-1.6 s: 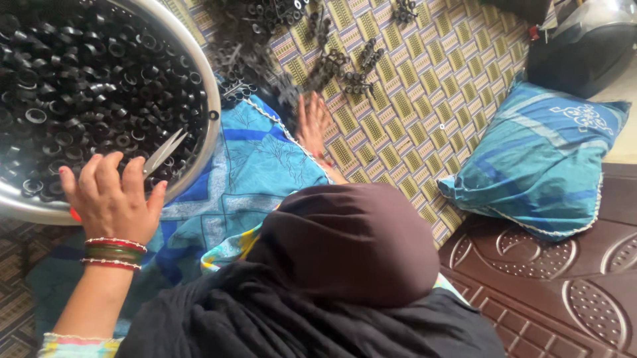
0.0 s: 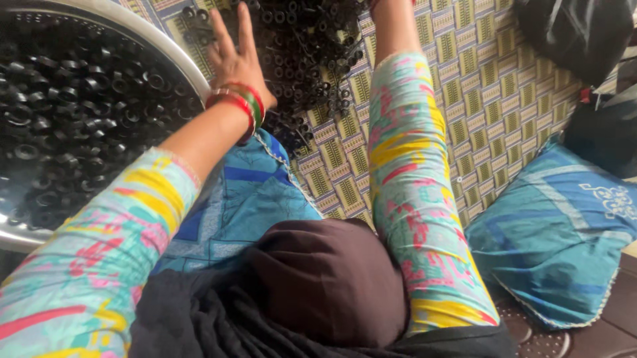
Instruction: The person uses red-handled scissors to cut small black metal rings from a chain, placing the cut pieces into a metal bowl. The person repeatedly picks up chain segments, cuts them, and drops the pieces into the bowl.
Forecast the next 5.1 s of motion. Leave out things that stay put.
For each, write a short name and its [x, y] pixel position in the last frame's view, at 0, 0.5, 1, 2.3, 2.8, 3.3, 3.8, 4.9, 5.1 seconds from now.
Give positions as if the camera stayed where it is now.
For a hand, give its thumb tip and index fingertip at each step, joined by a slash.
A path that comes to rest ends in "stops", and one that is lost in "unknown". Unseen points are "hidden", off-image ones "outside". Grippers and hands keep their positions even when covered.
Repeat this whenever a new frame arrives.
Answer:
red-handled scissors: hidden hidden hidden [71, 293] [69, 297] [85, 265] [69, 287] [117, 245] [119, 225]
bunch of black ring chain segments: [304, 55] [301, 71] [299, 87] [1, 135] outside stops
black ring chain segment: hidden hidden hidden hidden hidden hidden hidden [82, 299] [63, 296]

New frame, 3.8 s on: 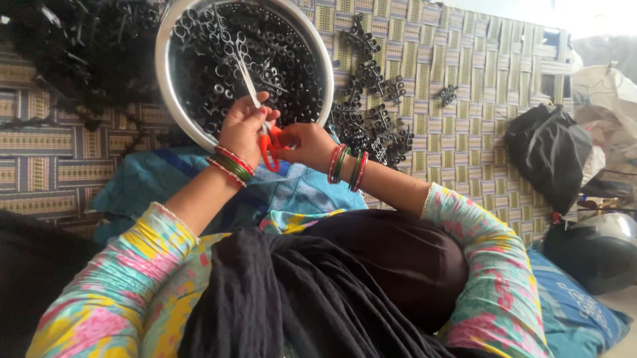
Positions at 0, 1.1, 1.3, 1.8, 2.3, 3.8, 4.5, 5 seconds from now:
red-handled scissors: [261, 117] [325, 91] [337, 78] [317, 101] [301, 135] [302, 140] [297, 143] [297, 142]
black ring chain segment: hidden [296, 106] [290, 99] [267, 99] [259, 102] [272, 127] [268, 119] [276, 126]
left hand: [269, 101]/[271, 86] [292, 108]/[299, 102] [292, 114]/[294, 93] [277, 99]/[274, 98] [270, 102]/[258, 93] [284, 135]/[290, 129] [281, 119]/[275, 114] [289, 130]/[284, 122]
right hand: [268, 153]/[269, 138] [307, 104]/[298, 112] [303, 102]/[297, 103] [306, 110]/[307, 136] [300, 155]/[311, 158] [294, 161]/[314, 167] [293, 162]/[310, 168] [295, 158]/[306, 171]

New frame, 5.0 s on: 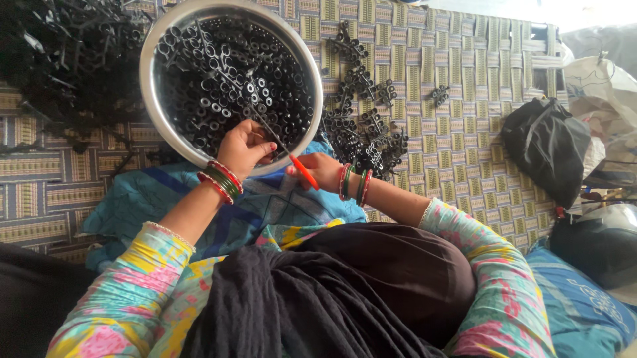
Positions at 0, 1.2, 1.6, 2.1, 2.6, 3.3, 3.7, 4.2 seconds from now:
red-handled scissors: [287, 152] [284, 156] [304, 127] [307, 126] [289, 148] [287, 147] [286, 148] [292, 149]
black ring chain segment: hidden hidden hidden [221, 75] [241, 108] [244, 123] [252, 136] [251, 137]
left hand: [277, 140]/[271, 133] [267, 136]/[271, 142] [168, 66]/[180, 52] [240, 72]/[233, 72] [250, 111]/[241, 97] [266, 129]/[260, 119] [271, 139]/[268, 129] [264, 142]/[268, 132]
right hand: [285, 168]/[298, 180] [279, 174]/[297, 184] [290, 161]/[282, 141] [293, 151]/[286, 142] [285, 165]/[299, 167] [285, 170]/[304, 166] [286, 173]/[302, 170] [287, 165]/[305, 177]

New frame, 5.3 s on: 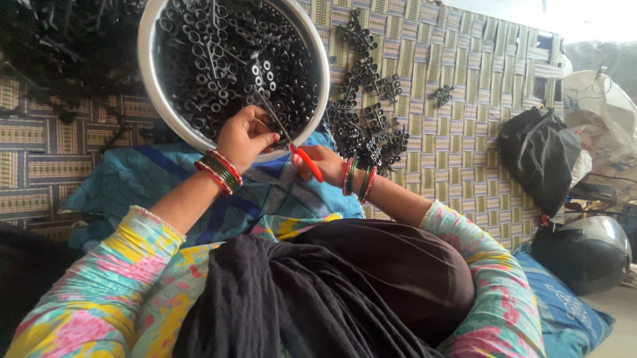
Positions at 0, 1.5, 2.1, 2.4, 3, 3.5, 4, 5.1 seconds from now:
red-handled scissors: [289, 140] [304, 118] [290, 130] [291, 133] [292, 134] [304, 123] [292, 138] [289, 137]
black ring chain segment: hidden [194, 54] [249, 103] [251, 105] [261, 118] [255, 105] [263, 115] [266, 124]
left hand: [280, 129]/[274, 118] [208, 58]/[195, 35] [273, 110]/[261, 97] [276, 110]/[266, 98] [280, 132]/[280, 118] [264, 110]/[263, 101] [270, 116]/[265, 110] [274, 129]/[272, 115]
right hand: [290, 156]/[299, 171] [296, 133]/[300, 153] [285, 157]/[307, 153] [288, 159]/[309, 157] [288, 159]/[299, 151] [300, 136]/[302, 155] [287, 162]/[306, 164] [291, 151]/[302, 170]

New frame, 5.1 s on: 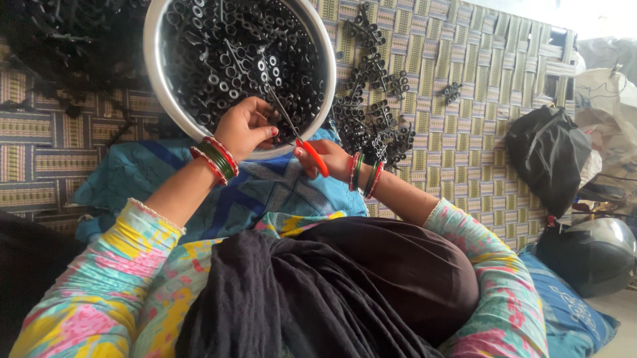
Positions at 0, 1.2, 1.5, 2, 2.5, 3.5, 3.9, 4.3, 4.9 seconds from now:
red-handled scissors: [295, 134] [307, 119] [308, 115] [299, 128] [299, 130] [307, 119] [298, 132] stops
black ring chain segment: hidden [238, 50] [236, 61] [255, 87] [259, 99] [266, 104] [267, 104] [272, 106] [278, 123]
left hand: [279, 126]/[277, 112] [247, 87]/[255, 49] [235, 34]/[242, 46] [272, 97]/[266, 81] [280, 108]/[272, 94] [270, 110]/[277, 98] [273, 100]/[266, 94] [278, 107]/[274, 100] [285, 125]/[282, 116]
right hand: [296, 148]/[306, 168] [301, 137]/[310, 157] [302, 135]/[310, 154] [294, 152]/[317, 152] [293, 154]/[317, 156] [301, 134]/[310, 156] [295, 153]/[313, 158] [295, 152]/[311, 162] [297, 140]/[301, 161]

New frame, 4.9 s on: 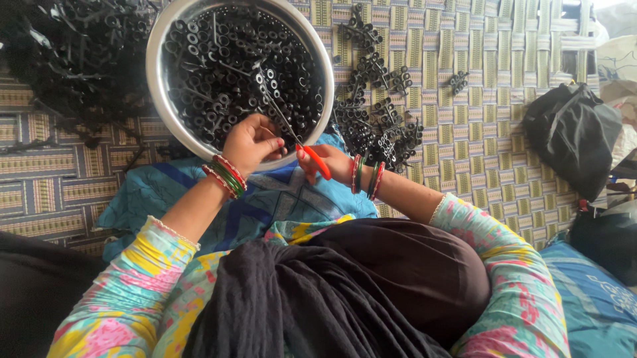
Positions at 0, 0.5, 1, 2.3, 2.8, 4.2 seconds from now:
black ring chain segment: hidden [212, 112] [219, 110] [258, 127] [260, 131] [260, 123]
left hand: [282, 137]/[279, 128] [148, 53]/[165, 58] [221, 119]/[214, 102] [277, 135]/[272, 121] [278, 144]/[282, 132] [268, 122]/[259, 118]
right hand: [295, 150]/[303, 170] [296, 149]/[308, 168] [299, 147]/[311, 166] [292, 167]/[310, 164] stops

